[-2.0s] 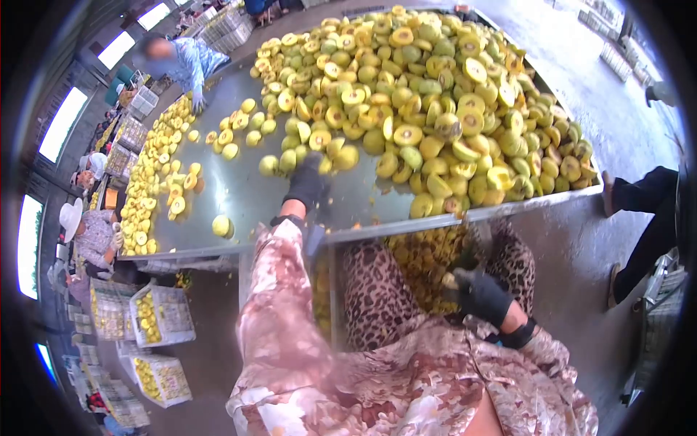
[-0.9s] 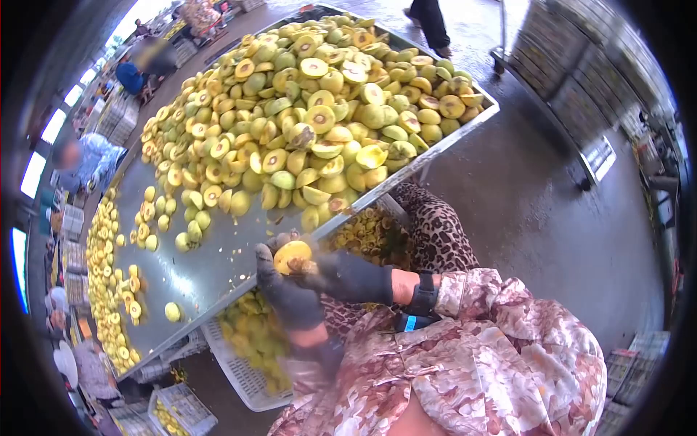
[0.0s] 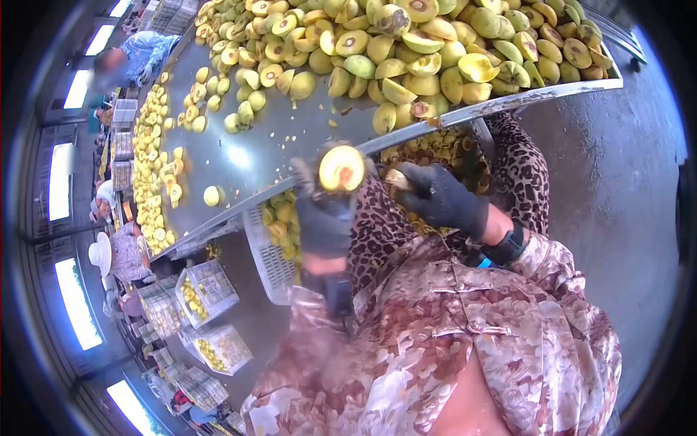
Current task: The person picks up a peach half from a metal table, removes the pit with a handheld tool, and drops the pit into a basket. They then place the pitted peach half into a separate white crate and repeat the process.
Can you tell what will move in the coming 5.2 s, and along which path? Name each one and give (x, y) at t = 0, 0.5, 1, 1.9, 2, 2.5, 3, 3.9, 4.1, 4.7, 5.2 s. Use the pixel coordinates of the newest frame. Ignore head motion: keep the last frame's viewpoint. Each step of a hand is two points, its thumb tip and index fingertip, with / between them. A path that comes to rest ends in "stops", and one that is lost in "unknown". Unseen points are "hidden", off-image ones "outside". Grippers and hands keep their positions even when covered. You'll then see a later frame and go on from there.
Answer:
pitting tool: (396, 179) (429, 197) (417, 185) (390, 160) (392, 171) (412, 220) (428, 187) (408, 183) (391, 179) (404, 189) (416, 192)
peach half: (342, 169) (411, 180) hidden hidden hidden hidden hidden hidden hidden hidden hidden
peach half: hidden hidden hidden (371, 154) (376, 164) (328, 210) hidden hidden hidden hidden hidden
peach half: hidden hidden hidden hidden (358, 119) (358, 119) (358, 119) (356, 180) (366, 184) (390, 176) (415, 179)
left hand: (328, 175)/(327, 157) (373, 155)/(400, 145) (353, 88)/(347, 63) (323, 153)/(361, 124) (327, 152)/(369, 135) (293, 188)/(334, 194) (342, 110)/(328, 95) (318, 182)/(346, 140) (325, 180)/(354, 143) (344, 152)/(384, 145) (389, 140)/(414, 152)
right hand: (401, 197)/(399, 189) (438, 206)/(434, 198) (451, 207)/(451, 199) (385, 182)/(386, 163) (386, 190)/(386, 167) (426, 234)/(425, 220) (419, 202)/(431, 194) (399, 203)/(406, 188) (389, 202)/(386, 183) (394, 203)/(382, 180) (409, 206)/(398, 209)

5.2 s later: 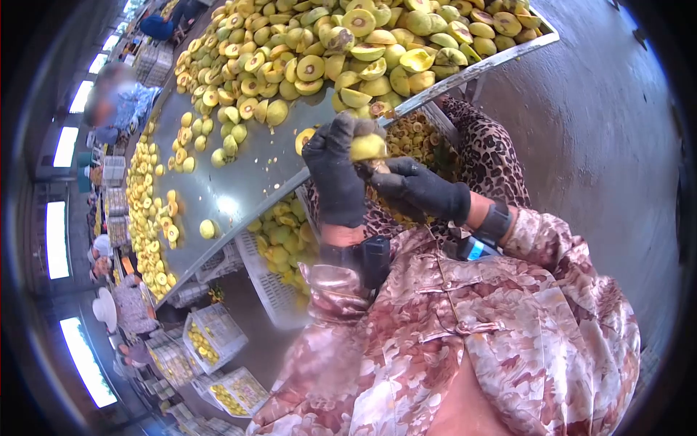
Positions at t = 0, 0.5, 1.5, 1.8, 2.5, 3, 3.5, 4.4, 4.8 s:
pitting tool: (378, 168) (359, 193) (339, 158) (345, 157) (365, 201) (419, 153) outside (315, 39) outside
peach half: (367, 147) (345, 173) hidden hidden hidden hidden hidden hidden hidden
peach half: (306, 141) (306, 141) (309, 148) (319, 151) (339, 190) hidden hidden hidden hidden
left hand: (338, 119)/(364, 129) (300, 147)/(338, 152) (284, 159)/(298, 132) (294, 160)/(309, 131) (292, 165)/(333, 181) (245, 181)/(248, 172) (363, 2)/outside (292, 70)/(291, 47) outside
right hand: (372, 179)/(367, 189) (354, 211)/(344, 204) (346, 178)/(334, 167) (352, 178)/(334, 165) (350, 216)/(337, 196) (427, 152)/(425, 148) outside (316, 44)/(316, 38) outside

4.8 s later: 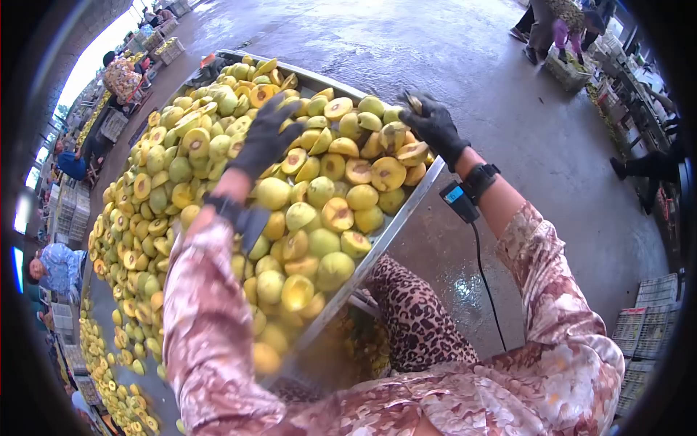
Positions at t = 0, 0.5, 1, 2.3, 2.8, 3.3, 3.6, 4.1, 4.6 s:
pitting tool: (414, 104) (380, 125) (338, 138) hidden hidden hidden (307, 403) (314, 392) (304, 405)
peach half: hidden hidden hidden hidden (314, 259) (292, 358) (267, 405) (286, 400) (290, 411)
left hand: (301, 126)/(296, 103) (363, 116)/(354, 112) (321, 135)/(320, 134) (340, 224)/(332, 195) (325, 277)/(292, 231) (306, 379)/(279, 359) (270, 417)/(253, 396) (264, 415)/(271, 383) (249, 412)/(279, 388)
right hand: (399, 115)/(397, 99) (367, 136)/(368, 116) (327, 151)/(332, 133) (326, 165)/(330, 151) (361, 264)/(341, 246) (312, 363)/(299, 337) (311, 415)/(301, 406) (312, 406)/(317, 405) (311, 417)/(310, 406)

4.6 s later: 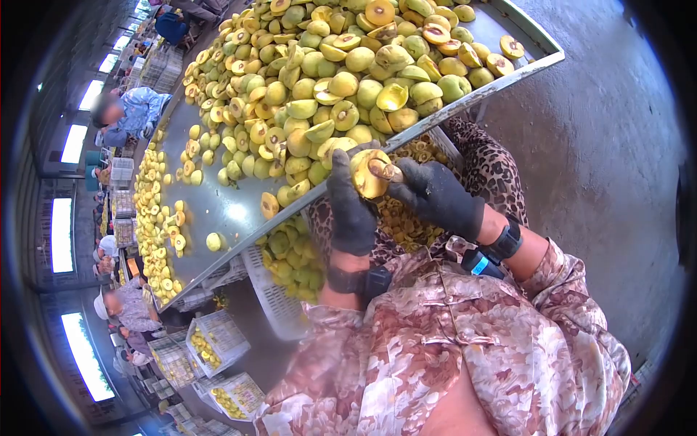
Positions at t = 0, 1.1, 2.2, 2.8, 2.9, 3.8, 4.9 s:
pitting tool: (389, 172) (385, 197) (368, 185) (367, 249) (369, 207) (373, 188) (395, 219)
peach half: (370, 173) (363, 194) (348, 165) (300, 229) (280, 262) hidden hidden
peach half: (339, 150) (339, 150) (339, 150) (339, 150) (339, 150) (337, 183) (268, 244)
peach pit with flesh: hidden hidden hidden (346, 244) (375, 206) hidden hidden
left hand: (330, 154)/(372, 145) (359, 180)/(357, 156) (289, 139)/(340, 144) (262, 223)/(293, 214) (246, 264)/(269, 251) (311, 183)/(336, 160) (245, 253)/(266, 228)
right hand: (390, 187)/(392, 180) (383, 214)/(390, 214) (359, 196)/(355, 194) (364, 256)/(349, 240) (377, 218)/(377, 210) (370, 205)/(374, 200) (392, 225)/(397, 220)

